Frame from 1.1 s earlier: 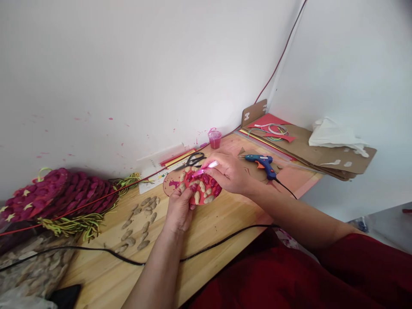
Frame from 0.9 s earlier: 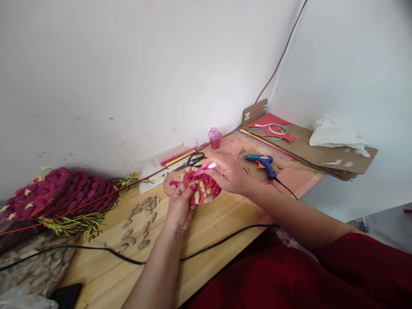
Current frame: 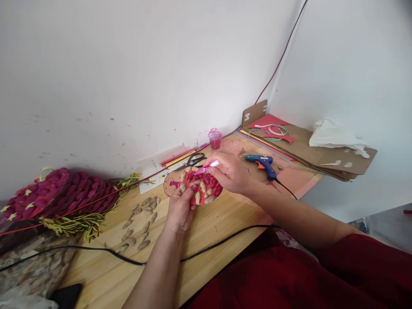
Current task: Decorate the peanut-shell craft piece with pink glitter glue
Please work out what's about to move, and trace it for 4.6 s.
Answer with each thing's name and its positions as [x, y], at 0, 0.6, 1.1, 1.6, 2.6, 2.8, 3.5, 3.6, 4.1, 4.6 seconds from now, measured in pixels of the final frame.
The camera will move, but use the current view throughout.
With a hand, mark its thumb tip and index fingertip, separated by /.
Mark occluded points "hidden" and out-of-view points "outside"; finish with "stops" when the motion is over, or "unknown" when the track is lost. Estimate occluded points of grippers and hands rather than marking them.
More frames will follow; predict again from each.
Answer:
pink and white glue brush: [207, 168] [210, 163] [214, 162] [215, 162] [214, 166] [213, 170] [212, 166] stops
left hand: [200, 184]/[193, 187] [202, 185]/[196, 187] [203, 184]/[200, 180] [202, 185]/[199, 181] [202, 184]/[199, 180] [203, 184]/[199, 179] [202, 184]/[196, 184] stops
right hand: [207, 167]/[205, 168] [211, 161]/[210, 161] [215, 160]/[212, 161] [217, 162]/[213, 162] [216, 165]/[212, 167] stops

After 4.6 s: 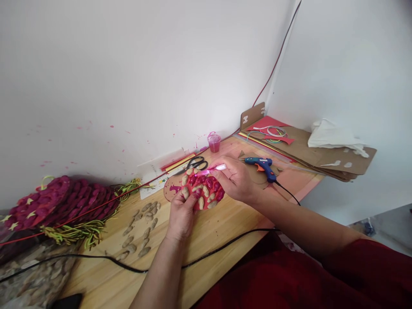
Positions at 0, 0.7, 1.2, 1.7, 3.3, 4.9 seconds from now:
peanut-shell craft piece on red backing: [203, 189] [202, 188] [202, 189] [200, 191] [196, 187] [196, 185]
pink and white glue brush: [212, 170] [212, 170] [210, 172] [206, 182] [224, 127] [204, 172]
left hand: [201, 189]/[198, 187] [200, 189]/[198, 185] [201, 188]/[198, 186] [198, 191]/[196, 189] [195, 189]/[193, 187] [195, 190]/[194, 195]
right hand: [212, 169]/[210, 170] [213, 170]/[210, 170] [213, 171]/[209, 172] [206, 182]/[204, 183] [218, 127]/[217, 129] [205, 171]/[203, 171]

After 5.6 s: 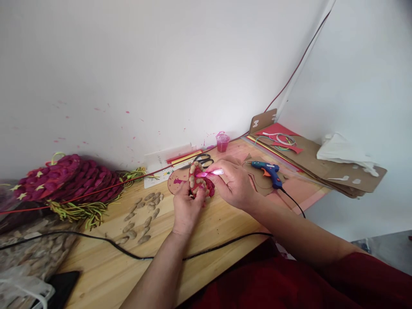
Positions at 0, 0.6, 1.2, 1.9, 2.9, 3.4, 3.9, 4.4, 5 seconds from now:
left hand: [201, 188]/[199, 193] [203, 185]/[201, 187] [204, 184]/[201, 184] [203, 184]/[201, 185] [203, 187]/[201, 192] [203, 188]/[202, 192] [203, 188]/[201, 192] [202, 187]/[200, 192] [202, 182]/[200, 181]

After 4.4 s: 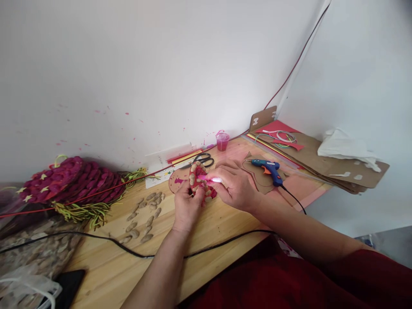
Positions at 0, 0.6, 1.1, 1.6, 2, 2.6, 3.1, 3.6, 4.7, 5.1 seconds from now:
peanut-shell craft piece on red backing: [202, 183] [203, 184] [207, 183] [206, 183] [207, 183] [207, 185] [205, 184] [206, 183] [211, 186] [210, 186]
pink and white glue brush: [210, 179] [214, 174] [224, 163] [223, 165] [222, 165] [223, 162] [230, 126] [224, 132] [230, 154] [227, 153]
left hand: [203, 185]/[201, 191] [203, 181]/[200, 180] [204, 180]/[201, 179] [201, 179]/[199, 179] [203, 181]/[201, 182] [204, 179]/[200, 182] [202, 179]/[199, 181] [201, 179]/[198, 180] [205, 182]/[201, 185] [206, 182]/[202, 184]
right hand: [211, 179]/[208, 180] [215, 174]/[211, 175] [225, 163]/[222, 162] [223, 165]/[220, 165] [224, 165]/[221, 165] [226, 160]/[222, 161] [226, 125]/[227, 128] [221, 132]/[223, 134] [232, 149]/[230, 153] [229, 148]/[227, 150]

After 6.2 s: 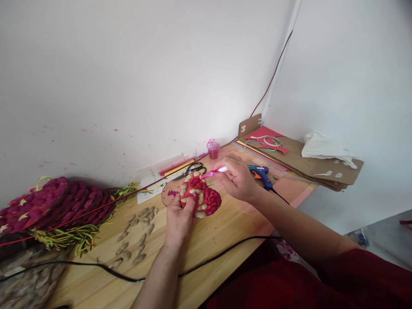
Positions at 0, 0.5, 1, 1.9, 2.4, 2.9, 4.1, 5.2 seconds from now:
pink and white glue brush: [216, 172] [216, 170] [214, 170] [208, 178] [205, 176] [208, 179] [210, 179] [210, 177]
left hand: [197, 193]/[195, 191] [197, 192]/[195, 192] [197, 193]/[195, 192] [197, 197]/[196, 202] stops
right hand: [217, 171]/[214, 172] [216, 170]/[215, 172] [216, 169]/[213, 171] [205, 177]/[207, 179] [203, 177]/[205, 179] [205, 180]/[206, 182] [210, 179]/[209, 182] [210, 176]/[209, 178]

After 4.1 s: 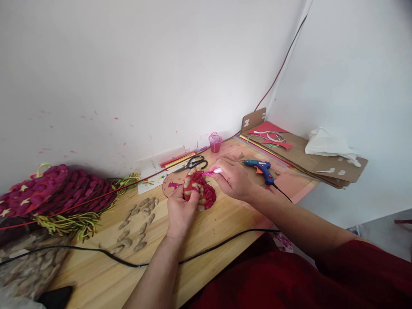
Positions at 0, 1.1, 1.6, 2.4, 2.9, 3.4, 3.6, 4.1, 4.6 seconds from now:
pink and white glue brush: [212, 172] [212, 169] [210, 168] [212, 167] [217, 159] [220, 156] [224, 155] stops
left hand: [196, 189]/[195, 194] [196, 190]/[195, 194] [196, 190]/[195, 195] [197, 187]/[195, 191] [198, 187]/[196, 186] [198, 187]/[197, 184] [197, 187]/[196, 185] [199, 188]/[198, 185] [198, 185]/[196, 179]
right hand: [211, 172]/[211, 174] [212, 169]/[210, 171] [208, 168]/[208, 171] [211, 167]/[210, 169] [219, 157]/[217, 159] [221, 153]/[220, 156] [224, 151]/[223, 154] [223, 151]/[223, 153] [226, 145]/[226, 150]

